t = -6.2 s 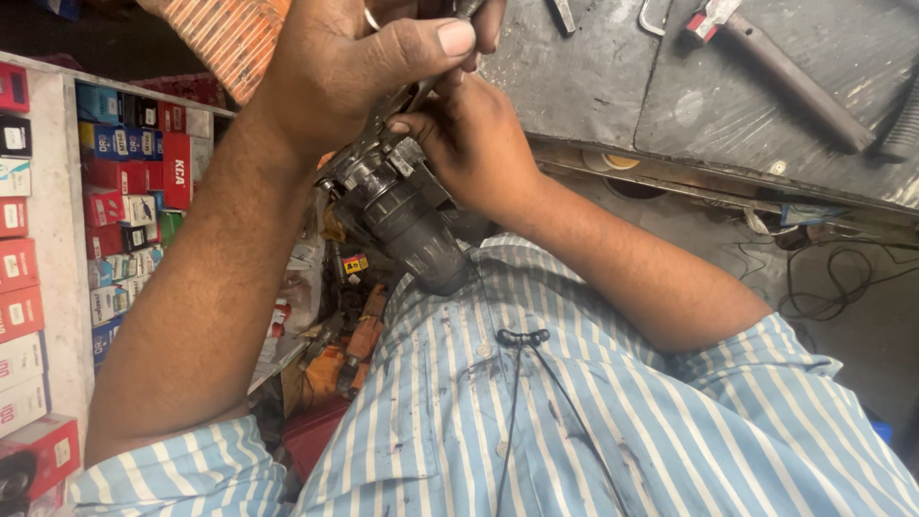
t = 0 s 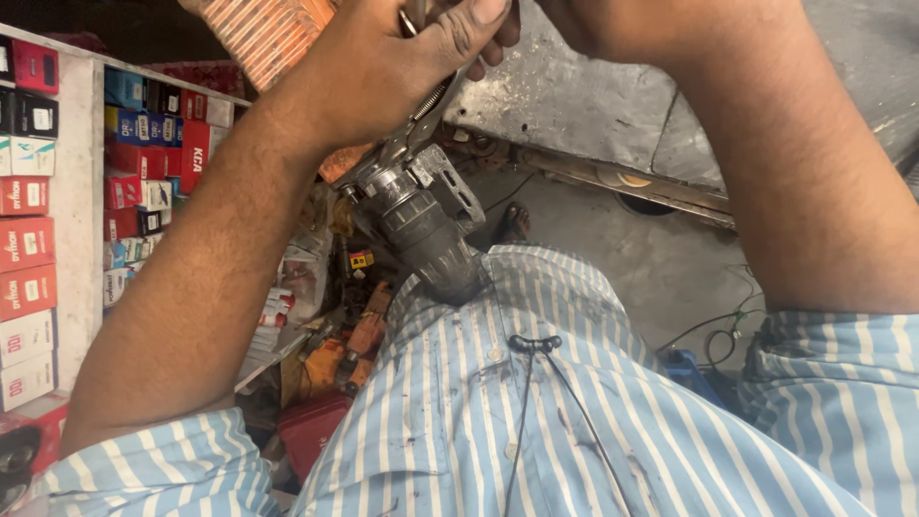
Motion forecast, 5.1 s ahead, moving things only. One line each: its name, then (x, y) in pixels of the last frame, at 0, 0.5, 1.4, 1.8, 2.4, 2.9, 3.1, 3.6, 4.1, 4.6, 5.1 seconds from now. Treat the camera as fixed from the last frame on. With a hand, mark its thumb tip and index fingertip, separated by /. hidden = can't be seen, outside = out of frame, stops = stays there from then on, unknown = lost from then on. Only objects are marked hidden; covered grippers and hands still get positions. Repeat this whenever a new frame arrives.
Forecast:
silver locking pliers: (431, 98) (437, 103) hidden hidden (420, 114) (428, 131) (428, 130) (426, 125) (419, 119) (352, 191) (288, 217)
left hand: (488, 7)/(505, 29) (503, 10)/(492, 50) (543, 34)/(512, 46) (527, 13)/(520, 47) outside/(435, 33) (526, 31)/(455, 53) (528, 24)/(448, 49) (522, 9)/(452, 37) (499, 11)/(424, 40) (233, 214)/(232, 188) (124, 278)/(246, 171)

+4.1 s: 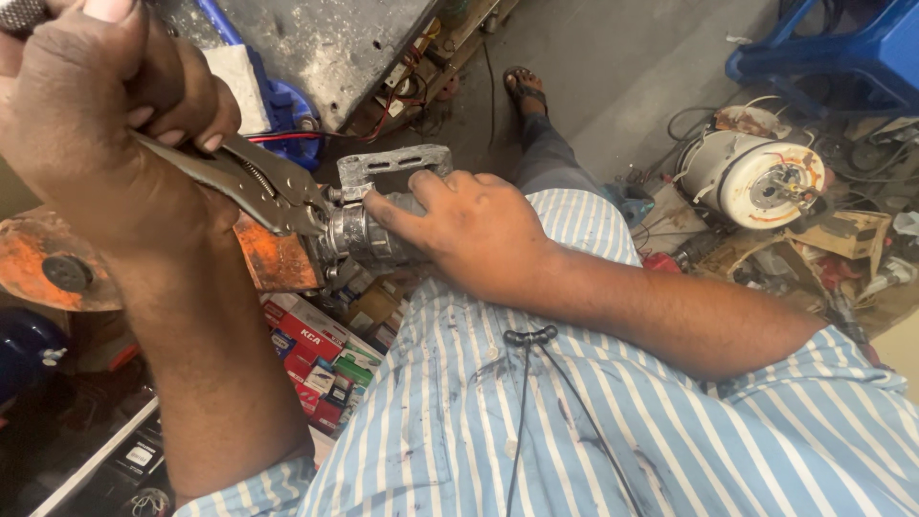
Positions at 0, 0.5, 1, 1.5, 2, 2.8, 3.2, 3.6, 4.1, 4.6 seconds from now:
silver locking pliers: (230, 175) (273, 255) (261, 266) (268, 272) (289, 292) (296, 272) (353, 320) (404, 363) outside outside
left hand: (100, 24)/(136, 128) (207, 410)/(203, 388) outside/(189, 370) (258, 471)/(164, 413) (171, 366)/(69, 375) (160, 484)/(77, 439) (219, 473)/(213, 464) (394, 418)/(397, 415) (447, 277)/(434, 278) (477, 111)/(462, 112)
right hand: (409, 267)/(369, 199) (419, 253)/(366, 192) (422, 252)/(369, 197) (342, 366)/(221, 308) (239, 501)/outside (238, 414)/outside (205, 497)/outside (194, 455)/outside outside unknown

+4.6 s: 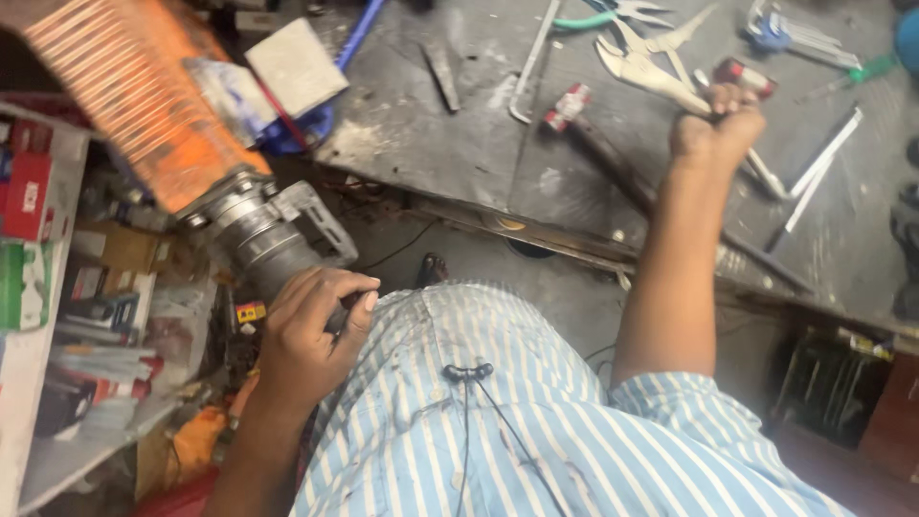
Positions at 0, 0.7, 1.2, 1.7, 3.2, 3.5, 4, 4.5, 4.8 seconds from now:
silver locking pliers: (661, 72) (591, 103) stops
long silver hex key: (534, 57) (534, 57) (520, 52) (362, 238) (315, 219) (316, 216) (306, 210) stops
left hand: (373, 292)/(367, 283) (392, 290)/(389, 282) (387, 290)/(383, 282) (350, 302)/(349, 255) (318, 290)/(334, 279) (316, 287)/(320, 287) (337, 291)/(335, 288) (336, 282)/(332, 276) (339, 307)/(343, 284)
right hand: (762, 55)/(770, 60) (494, 93)/(522, 85) (482, 78)/(509, 79) (412, 251)/(415, 286) (352, 314)/(359, 297) (373, 311)/(368, 289) (366, 328)/(373, 288) (381, 301)/(377, 296) (327, 331)/(363, 298)

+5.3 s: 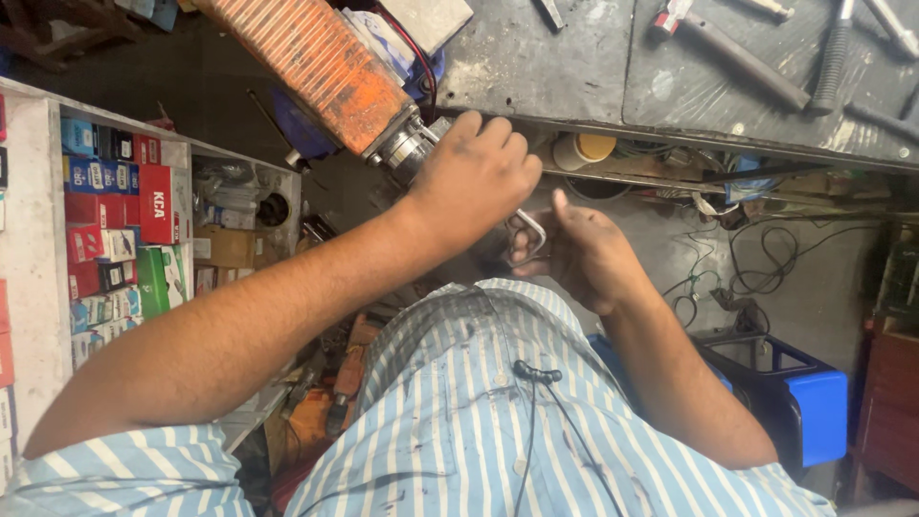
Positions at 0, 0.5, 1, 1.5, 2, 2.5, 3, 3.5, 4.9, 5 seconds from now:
long silver hex key: (520, 214) (475, 177) (481, 171) (487, 169) (485, 168) (486, 181) (418, 43) (463, 114) (469, 177) (469, 179)
left hand: (511, 182)/(509, 174) (411, 272)/(408, 258) (385, 296)/(381, 284) (373, 389)/(374, 384) (359, 375)/(367, 365) (356, 382)/(371, 367) (372, 358)/(374, 351) (372, 371)/(378, 353) (501, 285)/(482, 266) (547, 275)/(513, 251)
right hand: (554, 206)/(527, 233) (509, 228)/(520, 225) (505, 200)/(509, 198) (505, 194)/(501, 194) (488, 192)/(494, 201) (493, 196)/(498, 196) (403, 145)/(440, 24) (487, 168)/(485, 138) (473, 199)/(477, 174) (468, 197)/(475, 170)

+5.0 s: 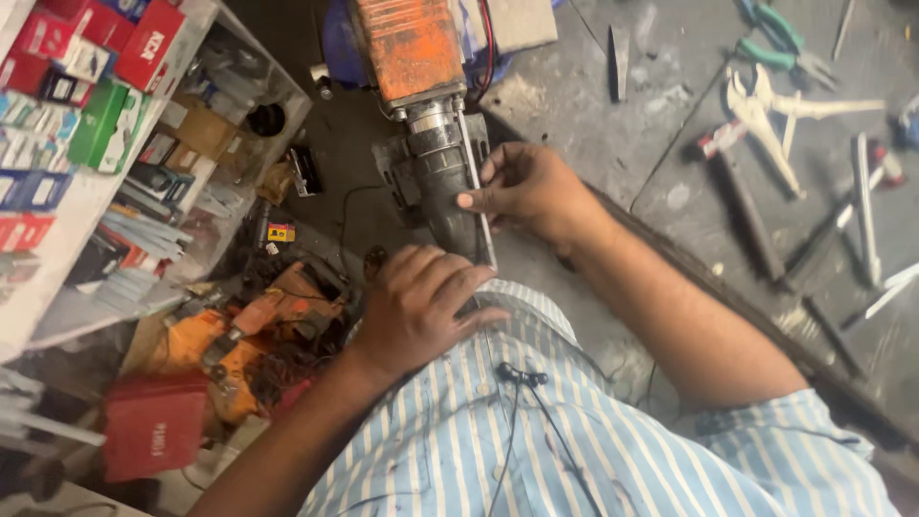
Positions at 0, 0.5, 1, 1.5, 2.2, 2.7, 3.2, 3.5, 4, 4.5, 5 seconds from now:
long silver hex key: (475, 184) (492, 196) (491, 192) (486, 188) (485, 191) (485, 190) (484, 195) (485, 194) (487, 198) stops
left hand: (503, 308)/(484, 270) (507, 256)/(490, 250) (529, 253)/(493, 248) (506, 229)/(500, 242) (516, 229)/(501, 246) (506, 219)/(501, 237) (506, 218)/(505, 229) (515, 228)/(495, 248) (508, 217)/(503, 235) (508, 211)/(505, 229) (504, 206)/(520, 214)
right hand: (467, 200)/(485, 179) (505, 221)/(490, 220) (487, 217)/(482, 207) (489, 202)/(484, 196) (485, 200)/(480, 189) (492, 197)/(478, 184) (491, 196)/(482, 191) (483, 195)/(475, 181) (482, 194)/(473, 181) (482, 189)/(480, 182) (483, 180)/(481, 183)

